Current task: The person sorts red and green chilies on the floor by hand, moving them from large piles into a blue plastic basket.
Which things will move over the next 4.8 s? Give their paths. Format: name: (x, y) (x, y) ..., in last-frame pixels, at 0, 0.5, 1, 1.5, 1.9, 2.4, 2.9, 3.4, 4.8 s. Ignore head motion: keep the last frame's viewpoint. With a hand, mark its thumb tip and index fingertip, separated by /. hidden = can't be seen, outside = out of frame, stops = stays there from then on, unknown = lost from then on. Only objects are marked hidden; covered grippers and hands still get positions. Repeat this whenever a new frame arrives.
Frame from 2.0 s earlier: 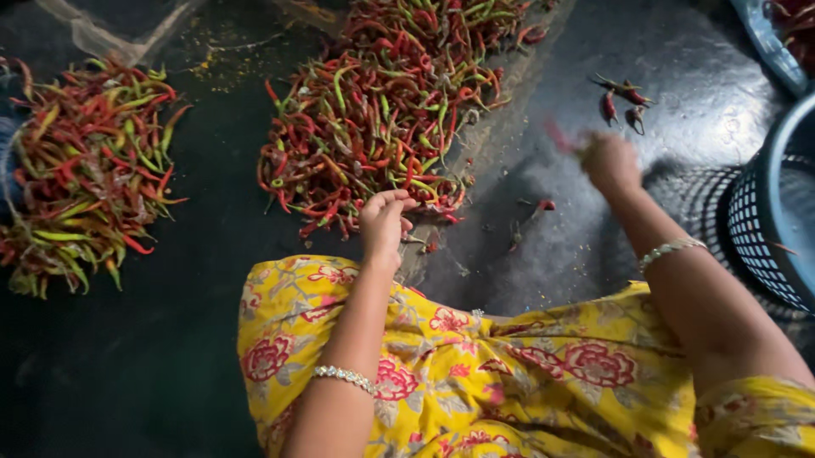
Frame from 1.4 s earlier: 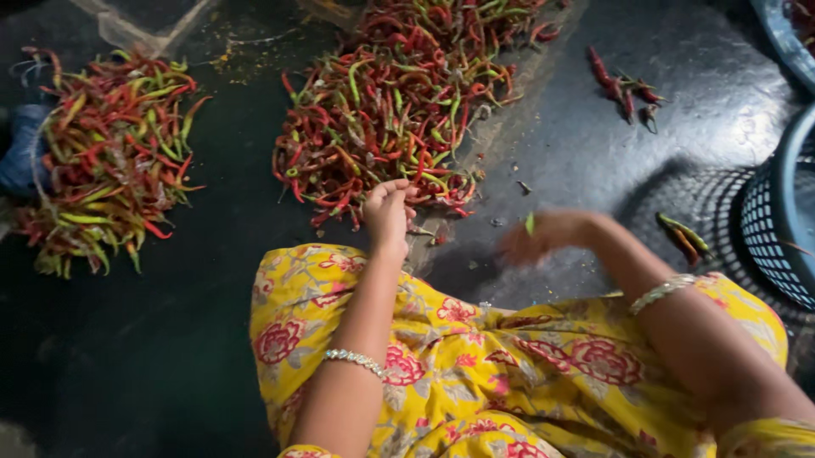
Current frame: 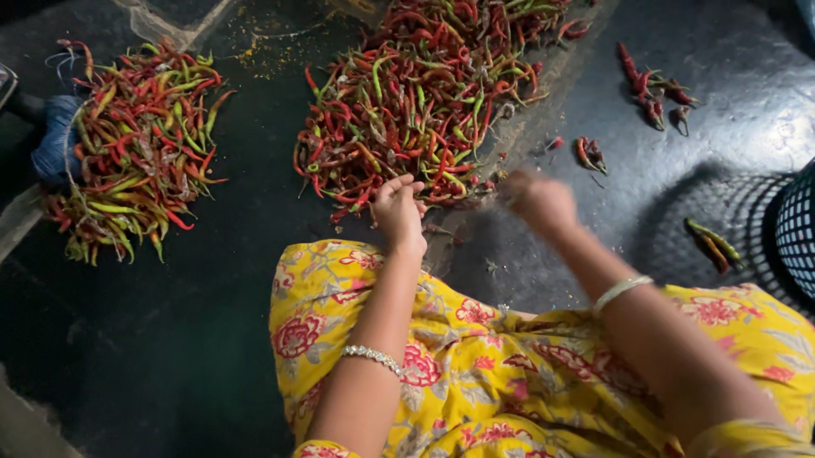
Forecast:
curved green chili: hidden hidden hidden (536, 191) (547, 181) (591, 160) (615, 153) (638, 146) (637, 190)
left hand: (409, 189)/(409, 177) (401, 189)/(403, 179) (398, 190)/(400, 181) (421, 187)/(425, 179) (424, 189)/(427, 182) (424, 191)/(428, 182) (422, 192)/(427, 184) (425, 193)/(428, 185) (425, 197)/(429, 191)
right hand: (515, 196)/(506, 179) (561, 162)/(553, 155) (485, 209)/(454, 196) (560, 184)/(560, 179) (549, 178)/(551, 164) (564, 158)/(569, 182) (497, 196)/(487, 181) (616, 155)/(616, 144) (638, 184)/(639, 171)

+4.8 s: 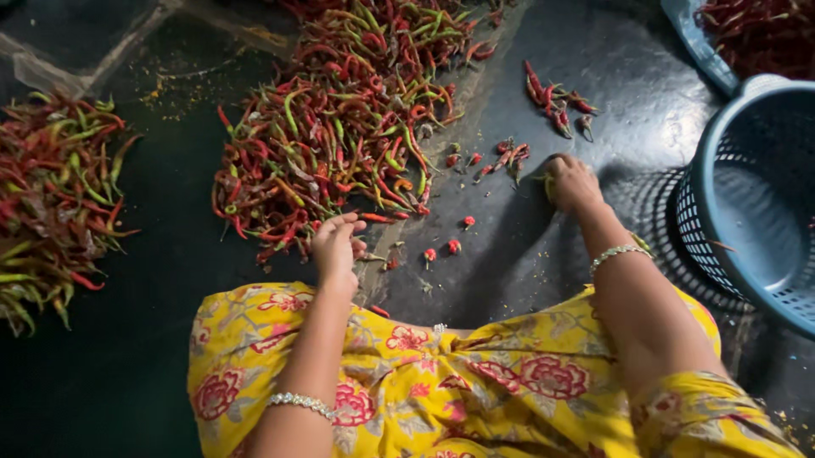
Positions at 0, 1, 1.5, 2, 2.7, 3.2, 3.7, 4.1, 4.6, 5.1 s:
bunch of green and red chilies: hidden hidden hidden hidden hidden hidden hidden (496, 175) (431, 170) (432, 209)
right hand: (548, 180)/(547, 168) (493, 172)/(499, 155) (494, 161)/(494, 129) (428, 194)/(423, 156) (490, 200)/(485, 178) (497, 204)/(493, 177) (443, 201)/(439, 188) (488, 195)/(487, 179) (448, 167)/(429, 163) (436, 211)/(424, 201)

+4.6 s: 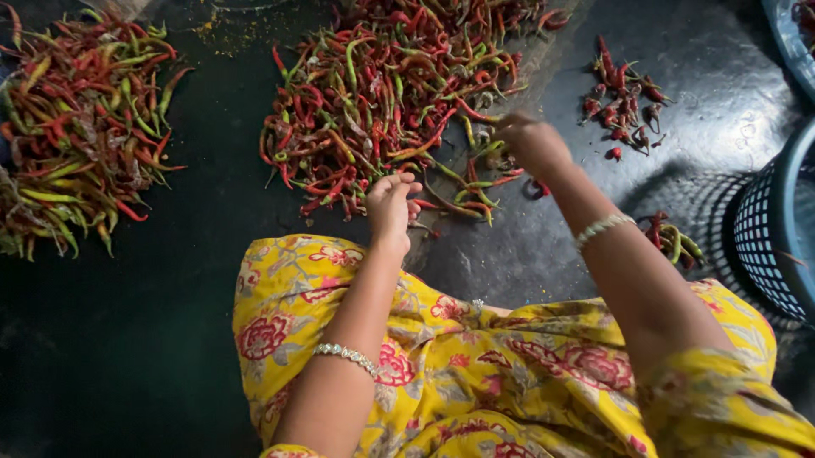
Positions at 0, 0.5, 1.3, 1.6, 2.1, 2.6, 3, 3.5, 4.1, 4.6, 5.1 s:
bunch of green and red chilies: (494, 142) (489, 184) (492, 73) (456, 119) (498, 124) (505, 129) (495, 155) (486, 166) (458, 162) (453, 162) (484, 184)
right hand: (513, 143)/(494, 135) (494, 186)/(484, 173) (498, 99)/(508, 85) (462, 131)/(471, 115) (503, 138)/(518, 122) (515, 134)/(528, 124) (497, 164)/(515, 156) (487, 169)/(493, 165) (470, 162)/(483, 150) (469, 176)/(468, 152) (495, 201)/(498, 176)

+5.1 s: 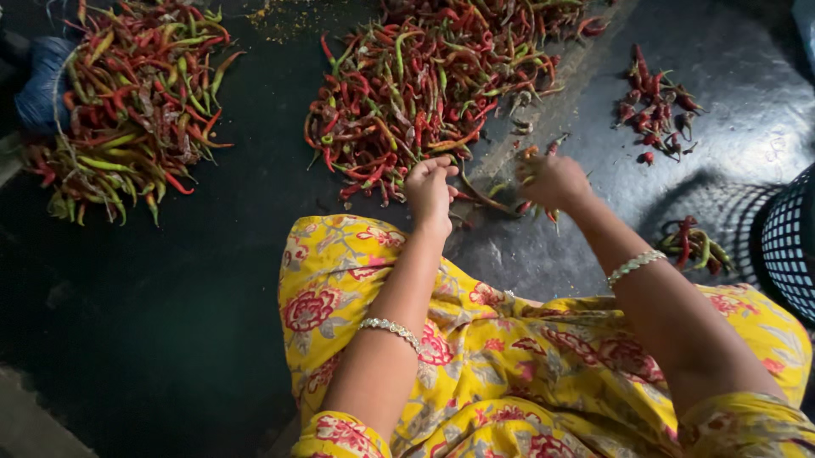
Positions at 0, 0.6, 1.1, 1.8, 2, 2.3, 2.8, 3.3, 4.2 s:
bunch of green and red chilies: (530, 168) (503, 172) (532, 167) (706, 232) (695, 233) stops
curled red chili: (572, 180) (572, 180) (572, 180) (572, 180) (572, 180) (572, 180) (616, 162) (724, 132) hidden
left hand: (441, 169)/(448, 161) (441, 169)/(447, 159) (437, 171)/(438, 163) (433, 172)/(435, 165) (438, 174)/(440, 167) (436, 175)/(439, 169) (432, 176)/(435, 169) (432, 167)/(436, 164) (451, 183)/(455, 178)
right hand: (523, 196)/(527, 172) (499, 189)/(501, 163) (535, 200)/(531, 181) (700, 214)/(686, 224) (709, 204)/(694, 193) (620, 182)/(606, 172) (634, 158)/(623, 150) (747, 132)/(734, 135) (549, 210)/(536, 202)

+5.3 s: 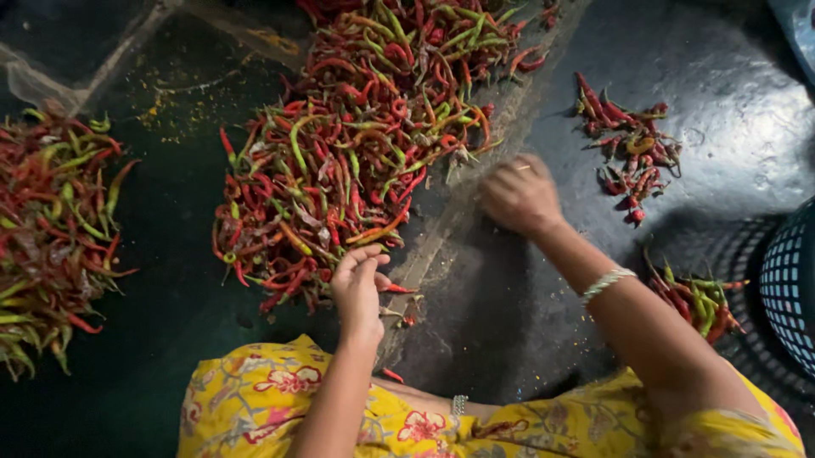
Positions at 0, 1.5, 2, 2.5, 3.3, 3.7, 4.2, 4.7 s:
orange-red chili: hidden hidden hidden hidden (511, 243) (511, 243) (504, 232) (604, 136)
left hand: (373, 261)/(377, 251) (363, 271)/(366, 262) (360, 275)/(360, 265) (365, 268)/(367, 260) (379, 260)/(382, 250) (381, 266)/(385, 257) (387, 267)/(393, 257) (387, 266)/(392, 257)
right hand: (481, 191)/(481, 183) (593, 201)/(578, 170) (581, 79)/(587, 76) (485, 105)/(492, 65) (533, 260)/(535, 233) (545, 254)/(546, 239) (521, 262)/(524, 239) (602, 219)/(606, 197)

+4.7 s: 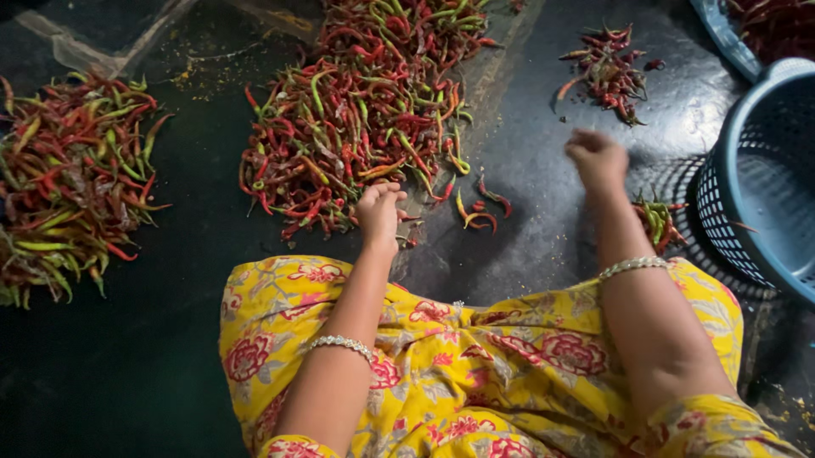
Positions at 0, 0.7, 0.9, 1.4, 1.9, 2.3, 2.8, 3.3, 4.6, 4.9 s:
dark red curved chili: (495, 197) (558, 143) hidden hidden hidden hidden hidden hidden hidden hidden
handful of yellow-green chilies: hidden hidden hidden hidden (494, 182) (468, 163) (428, 174) (526, 170) (514, 185) (561, 159)
right hand: (567, 151)/(569, 135) (573, 163)/(576, 151) (557, 165)/(559, 154) (526, 172)/(522, 167) (493, 190)/(496, 179) (470, 169)/(470, 155) (426, 169)/(432, 156) (509, 169)/(511, 188) (522, 200)/(510, 186) (546, 175)/(552, 166)

